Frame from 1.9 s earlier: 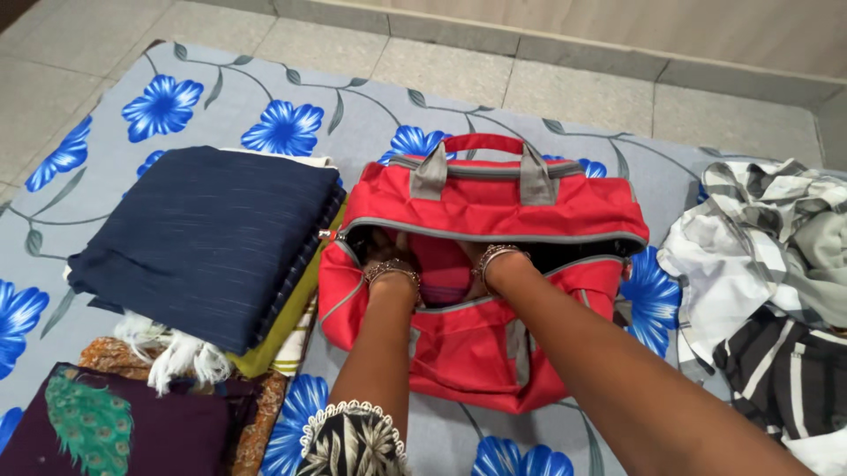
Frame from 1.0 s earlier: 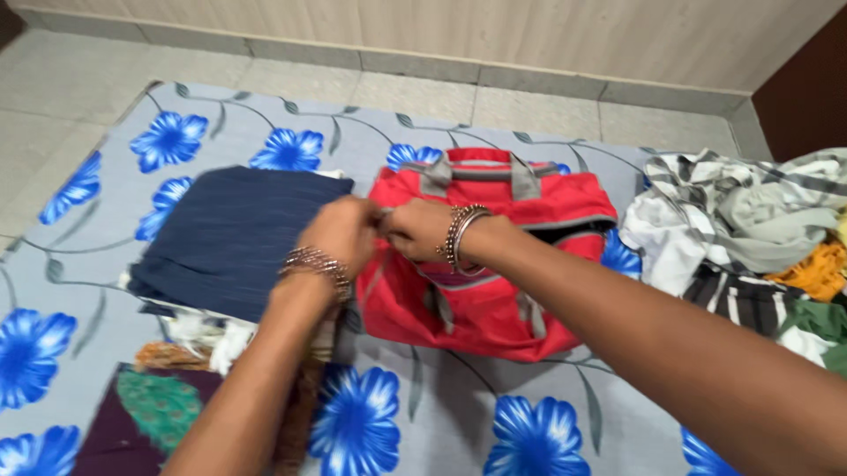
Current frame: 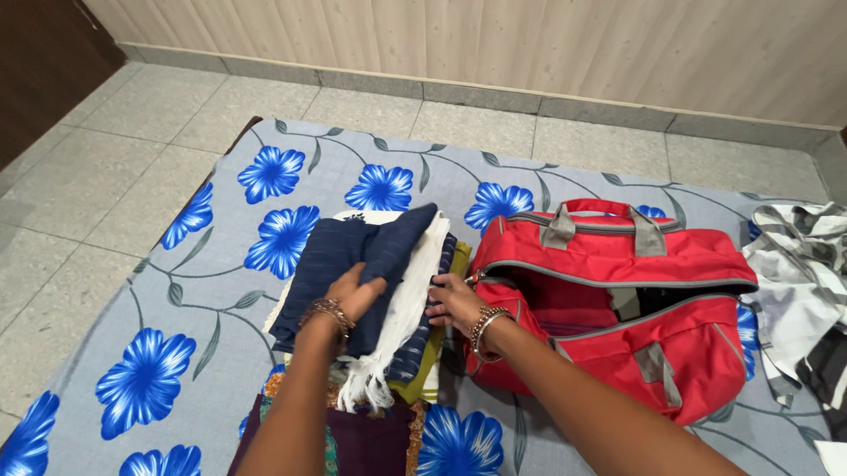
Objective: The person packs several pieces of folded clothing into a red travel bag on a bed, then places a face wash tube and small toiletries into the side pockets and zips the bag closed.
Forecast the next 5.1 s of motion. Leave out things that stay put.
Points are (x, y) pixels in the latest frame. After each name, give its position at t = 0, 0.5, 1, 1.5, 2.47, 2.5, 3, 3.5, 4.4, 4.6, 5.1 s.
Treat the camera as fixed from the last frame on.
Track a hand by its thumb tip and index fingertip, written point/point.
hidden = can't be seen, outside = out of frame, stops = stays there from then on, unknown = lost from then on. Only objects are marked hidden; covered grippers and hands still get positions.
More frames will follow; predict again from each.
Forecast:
red travel bag: (606, 307) (606, 307) (606, 307) (606, 307) (575, 322) (578, 323) (534, 324) (520, 345) (542, 306) (561, 305) (605, 306)
navy pinstriped garment: (351, 275) (348, 264) (524, 282) (636, 433) (602, 315) (601, 315) (587, 321) (575, 341) (587, 309) stops
white tasseled scarf with dark motifs: (404, 301) (404, 301) (404, 301) (404, 301) (404, 301) (404, 301) (404, 301) (404, 301) (404, 301) (404, 301) (351, 283)
left hand: (383, 285)/(361, 260) (397, 277)/(368, 253) (388, 222)/(404, 192) (507, 345)/(520, 347) (508, 352)/(482, 338) (512, 365)/(494, 351) (492, 333)/(494, 269) (478, 363)/(483, 290) (493, 314)/(484, 293) (478, 284)/(481, 276) (425, 308)/(375, 254)
right hand: (431, 291)/(433, 283) (433, 271)/(426, 276) (534, 226)/(482, 239) (611, 358)/(600, 373) (484, 339)/(485, 299) (483, 345)/(483, 301) (532, 363)/(520, 285) (516, 394)/(505, 293) (567, 334)/(562, 308) (567, 298)/(568, 289) (421, 271)/(420, 260)

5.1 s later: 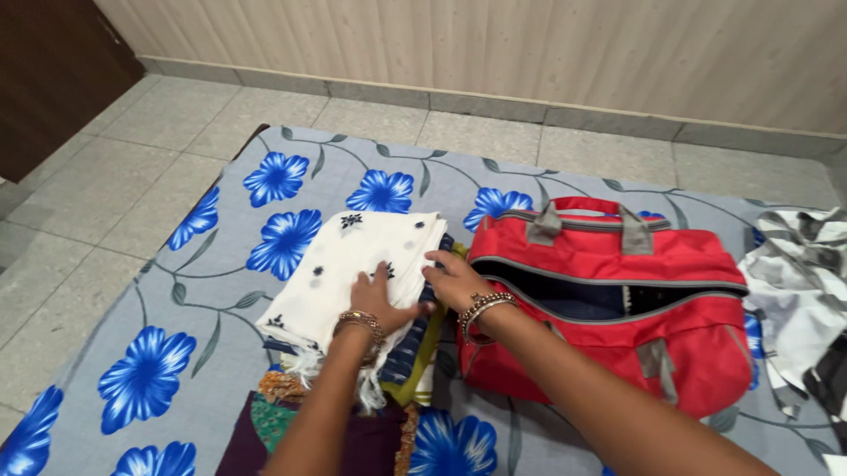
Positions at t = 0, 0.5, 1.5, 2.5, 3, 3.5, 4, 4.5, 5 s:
red travel bag: (602, 307) (602, 307) (602, 307) (544, 311) (562, 316) (555, 324) (582, 324) (568, 329) (582, 315)
white tasseled scarf with dark motifs: (357, 280) (355, 266) (597, 346) (545, 327) (545, 370) (534, 358) (535, 352) (537, 345) (549, 300)
left hand: (429, 308)/(381, 256) (363, 262)/(357, 245) (537, 322)/(550, 276) (478, 263)/(472, 272) (531, 269)/(532, 264) (494, 314)/(464, 297) (507, 382)/(484, 371) (546, 469)/(545, 456) (532, 379)/(530, 369)
right hand: (425, 272)/(425, 262) (429, 277)/(439, 265) (611, 330)/(620, 293) (494, 323)/(519, 276) (527, 332)/(506, 297) (509, 329)/(496, 283) (518, 310)/(520, 274) (525, 310)/(518, 274) (487, 334)/(482, 282)

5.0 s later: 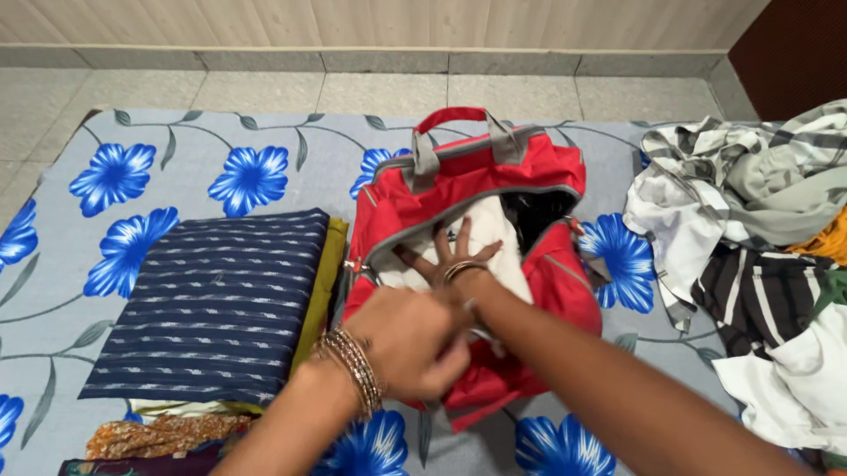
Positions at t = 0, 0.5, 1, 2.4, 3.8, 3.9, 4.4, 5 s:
red travel bag: (474, 271) (444, 269) (435, 278) (447, 270) stops
white tasseled scarf with dark motifs: (463, 258) (441, 271) (420, 263) (416, 261) (464, 257) (464, 257) hidden hidden
navy garment with white dashes: (214, 307) (214, 307) (214, 307) (214, 307) (173, 233) (152, 204) (446, 253) (480, 277)
left hand: (449, 342)/(448, 332) (421, 298)/(411, 260) (424, 291)/(415, 268) (402, 301)/(396, 219) (227, 241)/(213, 238) (221, 215)/(197, 210) (401, 218)/(369, 185) (383, 214)/(395, 226)
right hand: (418, 302)/(407, 251) (460, 263)/(476, 236) (513, 317)/(534, 312) (451, 306)/(420, 226) (334, 253)/(343, 242) (324, 243)/(344, 239) (502, 214)/(488, 225) (414, 288)/(446, 225)

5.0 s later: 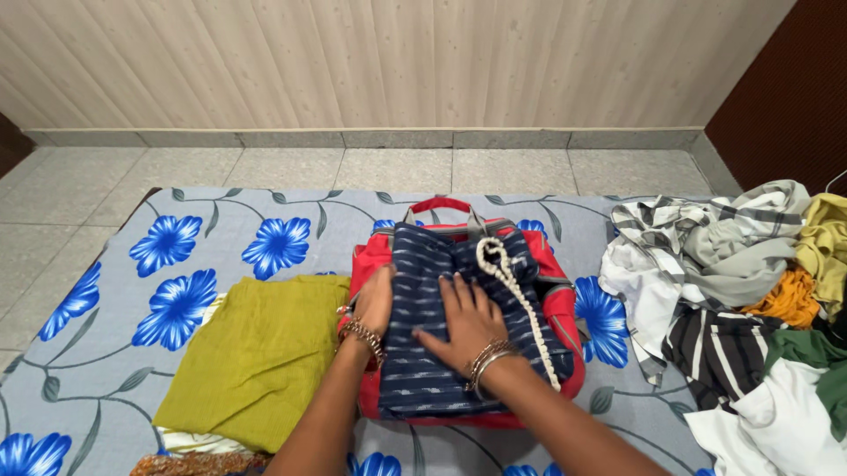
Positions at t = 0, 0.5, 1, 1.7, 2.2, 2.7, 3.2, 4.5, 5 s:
red travel bag: (466, 320) (467, 327) (461, 334) (475, 314) (478, 332) (490, 336) (464, 326) stops
navy garment with white dashes: (470, 324) (468, 350) (458, 373) (458, 325) (460, 321) (485, 319) (471, 317) (445, 320) (423, 328)
left hand: (389, 266)/(400, 277) (380, 251)/(379, 279) (422, 248)/(424, 279) (395, 264)/(397, 248) (393, 350)/(406, 345) (437, 363)/(443, 355) (426, 308)/(406, 267) (422, 348)/(407, 292) (384, 358)/(382, 291)
right hand: (416, 336)/(446, 276) (414, 386)/(425, 312) (422, 394)/(425, 331) (416, 321)/(434, 243) (439, 312)/(427, 294) (421, 354)/(412, 310) (484, 352)/(513, 296) (459, 389)/(429, 291) (422, 395)/(403, 300)

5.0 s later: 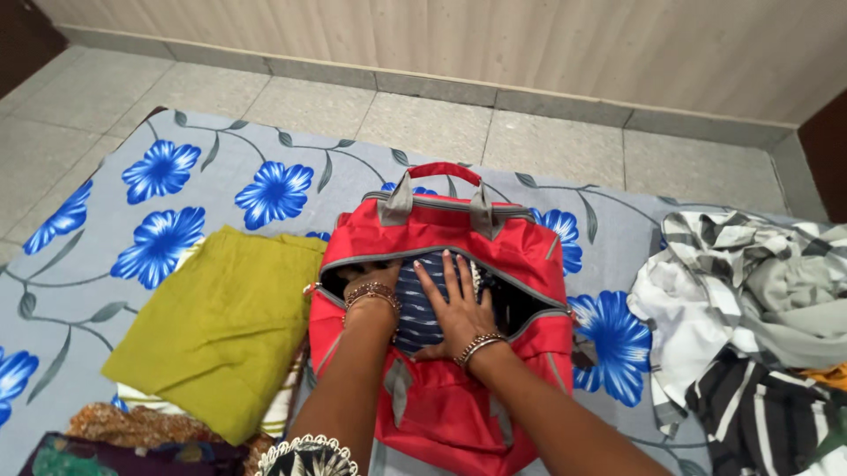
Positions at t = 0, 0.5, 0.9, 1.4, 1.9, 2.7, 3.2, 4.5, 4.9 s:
red travel bag: (443, 324) (443, 324) (443, 324) (443, 324) (443, 324) (517, 316) (518, 298) (502, 304) (491, 273)
navy garment with white dashes: (430, 301) (416, 268) (437, 254) (503, 270) stops
olive green garment: (225, 328) (225, 328) (225, 328) (230, 272) hidden (531, 256) (563, 294) (540, 310) (560, 307)
left hand: (389, 318)/(399, 251) (393, 263)/(404, 223) (404, 255)/(418, 246) (365, 270)/(347, 234) (389, 177)/(369, 107) (520, 309)/(551, 263) (582, 340)/(572, 338) (487, 193)/(498, 183) (484, 337)/(512, 294)
right hand: (420, 364)/(418, 264) (428, 323)/(429, 227) (468, 303)/(473, 223) (352, 237)/(347, 217) (414, 148)/(349, 155) (584, 266)/(615, 295) (602, 311)/(633, 312) (473, 272)/(525, 241) (517, 292)/(556, 267)

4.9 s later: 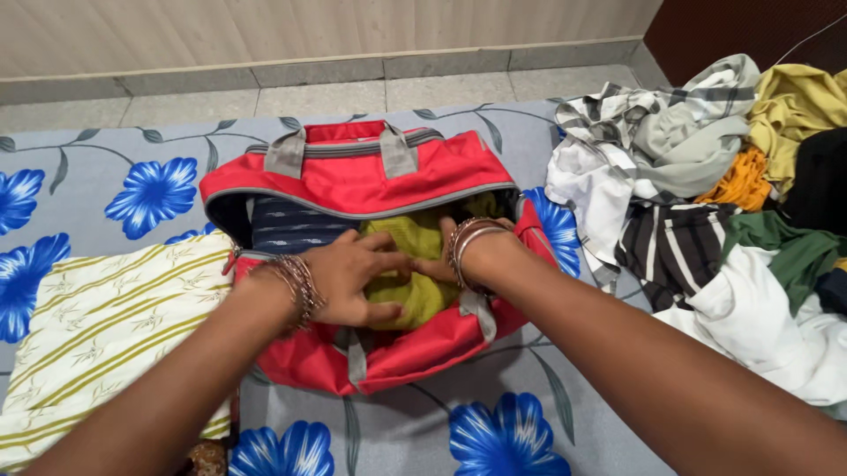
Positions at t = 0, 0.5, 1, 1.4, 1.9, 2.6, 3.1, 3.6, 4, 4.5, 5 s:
red travel bag: (377, 258) (381, 250) (393, 257) (433, 303) (433, 303) (433, 303) (433, 303) (433, 303) (434, 276) (435, 273) (421, 265)
olive green garment: (410, 264) (404, 225) (415, 239) (411, 230) (411, 230) (411, 230) hidden hidden hidden hidden hidden
white garment with olive stripes: (122, 337) (122, 337) (122, 337) (122, 337) (197, 311) (305, 86) (408, 169) (437, 263) (448, 228) (444, 246) (455, 246)
left hand: (388, 321)/(405, 271) (401, 295)/(426, 270) (409, 322)/(420, 279) (253, 256)/(247, 254) (272, 295)/(240, 271) (389, 257)/(408, 157) (422, 259)/(450, 235) (450, 392)/(477, 365) (320, 239)/(360, 181) (337, 134)/(343, 117) (437, 192)/(466, 154)
right hand: (416, 268)/(450, 233) (426, 291)/(467, 279) (413, 288)/(415, 221) (263, 247)/(259, 214) (272, 249)/(297, 250) (483, 48)/(404, 59) (512, 185)/(513, 223) (451, 206)/(448, 193) (384, 288)/(414, 189) (388, 321)/(407, 220) (383, 296)/(426, 218)

